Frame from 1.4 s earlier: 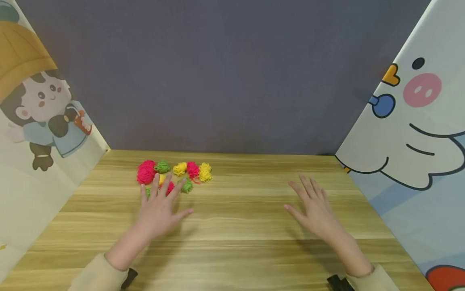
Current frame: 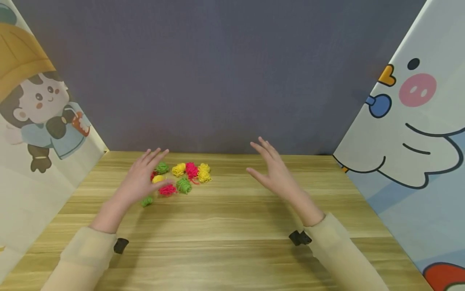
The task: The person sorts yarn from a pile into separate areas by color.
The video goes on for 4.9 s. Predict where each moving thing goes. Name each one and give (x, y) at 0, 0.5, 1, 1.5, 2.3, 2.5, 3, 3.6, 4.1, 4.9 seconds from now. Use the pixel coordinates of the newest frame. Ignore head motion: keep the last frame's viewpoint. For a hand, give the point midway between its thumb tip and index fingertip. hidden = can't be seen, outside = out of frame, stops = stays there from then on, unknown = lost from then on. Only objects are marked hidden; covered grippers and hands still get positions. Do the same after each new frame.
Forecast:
yellow yarn bundle: (204, 172) (204, 172) (204, 172) (204, 172) (204, 172) (203, 172) (203, 172) (203, 172) (206, 173) (217, 163)
left hand: (171, 166) (164, 167) (158, 172) (160, 175) (162, 182) stops
right hand: (251, 157) (237, 152) (221, 157) (211, 163) (206, 170) (205, 171) (202, 174) (204, 177) (210, 176) (222, 164)

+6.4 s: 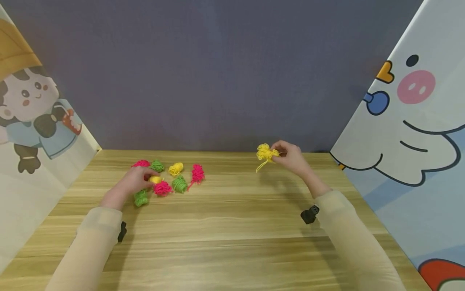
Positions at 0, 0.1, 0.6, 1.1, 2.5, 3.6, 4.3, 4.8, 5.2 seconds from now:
yellow yarn bundle: (266, 153) (269, 153) (277, 158) (281, 165) (284, 172) stops
small yellow yarn ball: (155, 179) (155, 179) (155, 179) (155, 179) (156, 179) (155, 174) (176, 167) (200, 166) (220, 165)
left hand: (156, 182) (156, 182) (156, 182) (156, 182) (157, 181) (158, 176) (178, 167) (202, 166) (222, 165)
right hand: (274, 154) (277, 155) (287, 158) (291, 165) (292, 172) stops

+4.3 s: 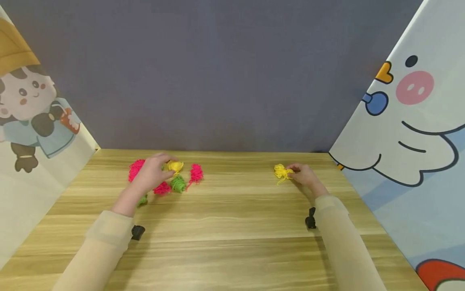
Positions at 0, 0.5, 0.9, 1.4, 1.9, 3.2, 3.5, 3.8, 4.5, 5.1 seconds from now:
small yellow yarn ball: (174, 167) (198, 166) (218, 165) (240, 165) (253, 166) (269, 177) (271, 178) stops
left hand: (176, 167) (201, 166) (220, 165) (242, 166) (256, 167) (274, 177) (276, 178) (276, 179) (272, 174) (267, 169)

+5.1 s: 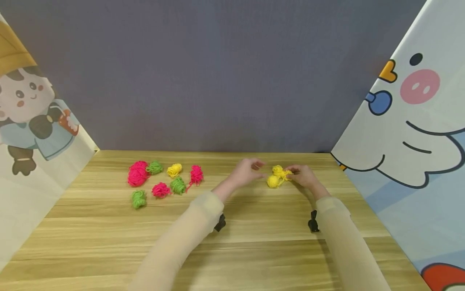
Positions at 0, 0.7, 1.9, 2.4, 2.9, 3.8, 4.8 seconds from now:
left hand: (268, 171) (258, 165) (218, 153) (200, 152) (188, 151) (179, 154) (177, 169)

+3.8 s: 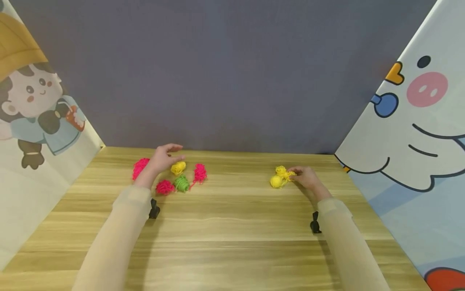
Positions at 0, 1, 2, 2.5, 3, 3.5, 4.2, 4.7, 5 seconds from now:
small yellow yarn ball: (178, 167) (179, 168) (179, 168) (179, 163) (182, 157) (192, 154) (211, 153) (226, 154) (235, 156)
left hand: (184, 152) (181, 167) (181, 168) (181, 163) (184, 157) (194, 154) (215, 153) (231, 153) (239, 155)

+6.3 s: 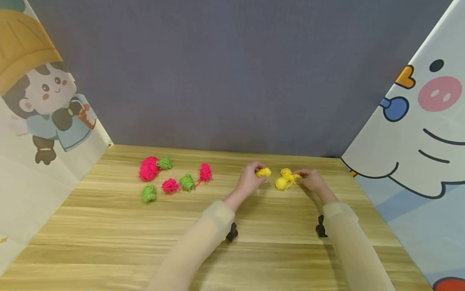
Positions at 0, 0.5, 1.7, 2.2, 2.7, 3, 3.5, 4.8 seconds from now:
left hand: (268, 173) (267, 178) (269, 179) (270, 178) (268, 178) (266, 175) (264, 172) (232, 166)

